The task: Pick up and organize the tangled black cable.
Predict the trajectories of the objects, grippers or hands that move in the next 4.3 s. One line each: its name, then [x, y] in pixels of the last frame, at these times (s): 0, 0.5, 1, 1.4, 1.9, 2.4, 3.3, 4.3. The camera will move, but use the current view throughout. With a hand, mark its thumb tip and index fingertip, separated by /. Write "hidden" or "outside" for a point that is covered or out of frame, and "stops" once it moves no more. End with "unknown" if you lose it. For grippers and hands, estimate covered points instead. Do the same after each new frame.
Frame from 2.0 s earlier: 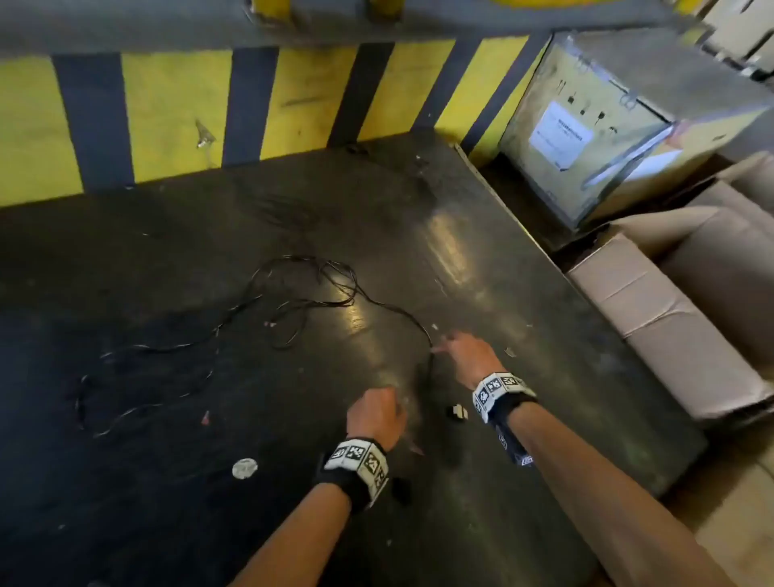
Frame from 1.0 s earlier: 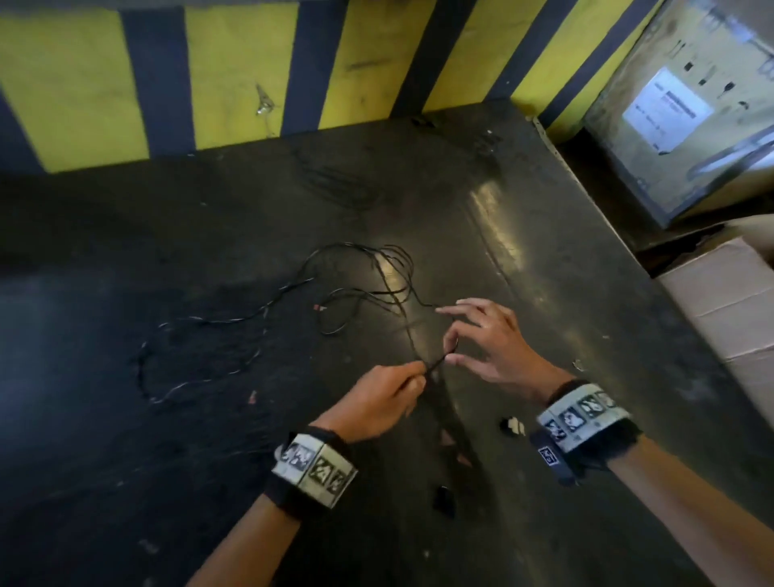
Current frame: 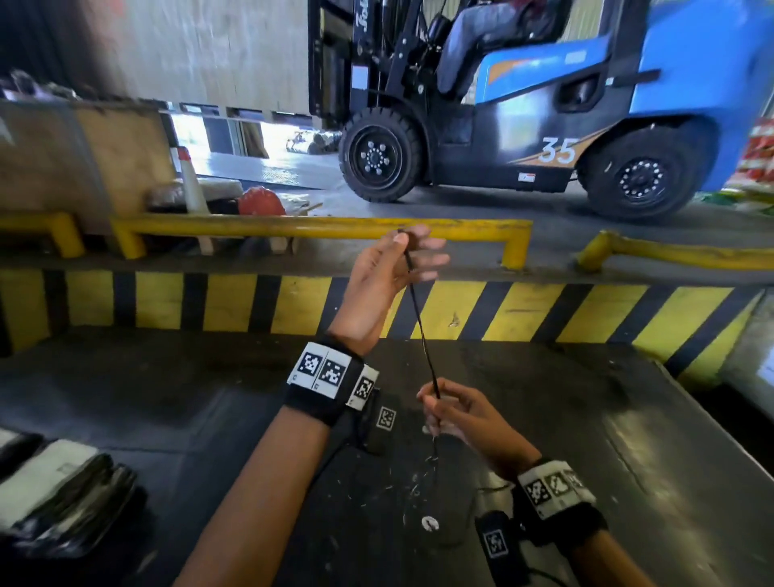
thin black cable: [429, 375] [468, 404] [479, 383] [480, 322] [468, 328] [411, 309] [442, 310] [453, 309]
left hand: [400, 239]/[429, 234] [416, 230]/[431, 227] [428, 233]/[437, 229] [428, 227]/[446, 231] [430, 248]/[453, 253] [407, 207]/[423, 205] [454, 269]/[477, 275] [466, 270]/[490, 276]
right hand: [426, 402]/[415, 403] [461, 390]/[441, 357] [456, 274]/[457, 289] [437, 203]/[440, 214] [433, 228]/[436, 235] [421, 329]/[411, 364] [465, 229]/[465, 238] [470, 221]/[473, 240]

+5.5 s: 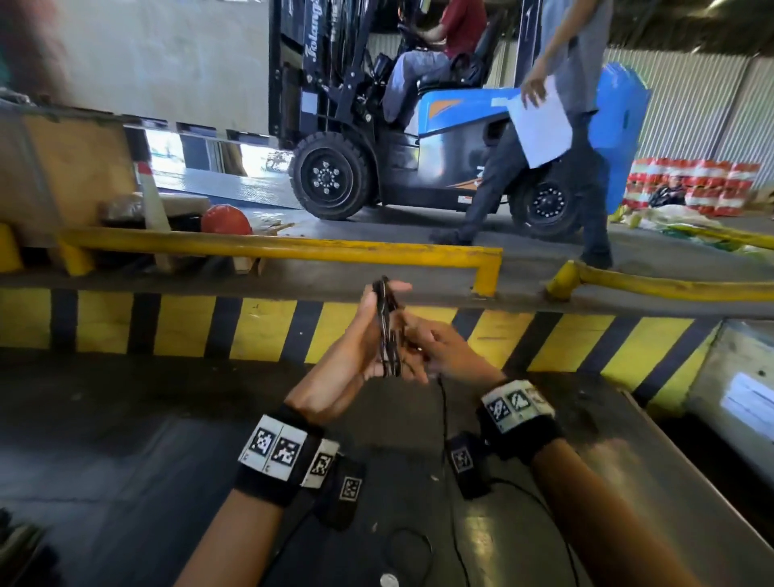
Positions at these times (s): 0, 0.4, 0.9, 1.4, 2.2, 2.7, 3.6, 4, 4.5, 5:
thin black cable: [387, 330] [354, 304] [406, 347] [362, 314] [345, 314] [405, 381] [373, 376] [345, 335] [369, 382] [400, 417]
left hand: [373, 295]/[416, 290] [352, 270]/[368, 269] [408, 316]/[437, 315] [366, 286]/[380, 288] [329, 285]/[361, 280] [414, 351]/[433, 353] [387, 356]/[397, 354] [324, 306]/[365, 303] [374, 368]/[380, 357] [388, 384]/[436, 403]
right hand: [399, 323]/[395, 344] [389, 380]/[398, 420] [411, 294]/[420, 317] [402, 364]/[413, 400] [371, 425]/[379, 466] [425, 277]/[435, 299] [396, 294]/[404, 317] [359, 371]/[353, 394] [385, 423]/[394, 436] [431, 362]/[419, 355]

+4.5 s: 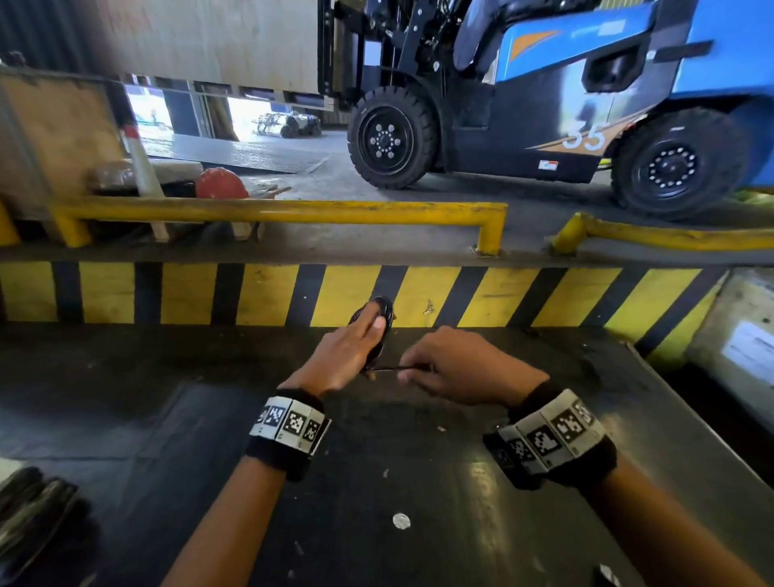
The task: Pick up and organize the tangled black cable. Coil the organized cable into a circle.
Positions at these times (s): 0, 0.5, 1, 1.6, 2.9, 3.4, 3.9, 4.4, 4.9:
thin black cable: [377, 333] [410, 363] [399, 333] [453, 362] outside outside outside outside outside
left hand: [382, 320]/[388, 310] [397, 330]/[446, 348] [381, 301]/[429, 316] [444, 324]/[444, 338] outside [422, 583]/outside outside outside [402, 572]/outside
right hand: [396, 371]/[405, 383] [440, 309]/[427, 303] [438, 314]/[418, 291] [463, 334]/[451, 310] outside outside outside/[499, 583] outside [421, 580]/[411, 557]

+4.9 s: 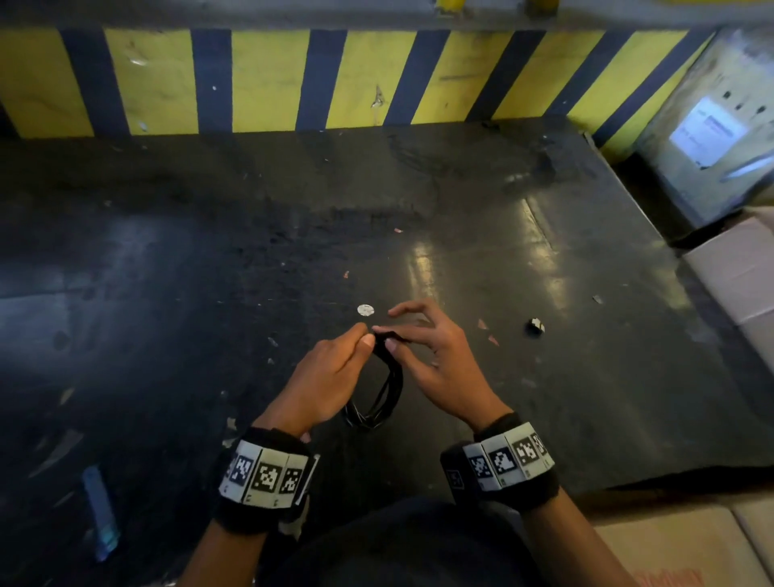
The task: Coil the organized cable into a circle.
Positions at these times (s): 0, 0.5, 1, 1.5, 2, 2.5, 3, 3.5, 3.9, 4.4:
thin black cable: [373, 384] [374, 393] [393, 397] [401, 381] [424, 368] [417, 372] [427, 349] [427, 342] [426, 309] [424, 287]
black strap with white backing: [386, 340] [402, 329] [430, 338] [428, 330] [451, 305] [443, 314] [448, 290] [443, 284] [428, 257] [412, 252]
black strap with white backing: [535, 327] [535, 327] [535, 327] [535, 327] [535, 327] [535, 327] [532, 313] [483, 323] [446, 343] [464, 300]
left hand: [373, 335]/[375, 358] [384, 333]/[390, 364] [389, 337]/[400, 364] [384, 330]/[393, 360] [414, 329]/[404, 350] [409, 343]/[406, 361] [416, 325]/[412, 340] [414, 319]/[411, 336] [401, 293]/[404, 313] [398, 288]/[403, 298]
right hand: [391, 338]/[380, 323] [399, 331]/[382, 332] [401, 381]/[391, 332] [402, 343]/[403, 327] [426, 311]/[418, 316] [535, 329]/[529, 316] [533, 320]/[527, 311] [485, 317]/[478, 333] [445, 328]/[438, 332] [451, 295]/[441, 293]

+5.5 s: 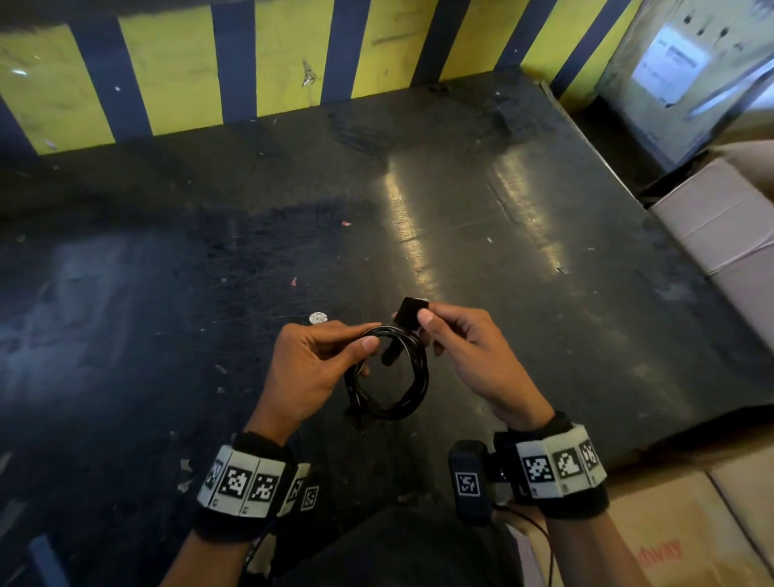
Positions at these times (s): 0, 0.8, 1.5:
thin black cable: [387, 373] [392, 387] [351, 362]
black strap with white backing: [409, 317] [406, 336] [391, 344]
left hand: [369, 346]/[377, 324] [374, 349]/[379, 336] [324, 365]/[322, 386]
right hand: [424, 312]/[401, 317] [399, 336]/[408, 345] [374, 340]/[377, 341]

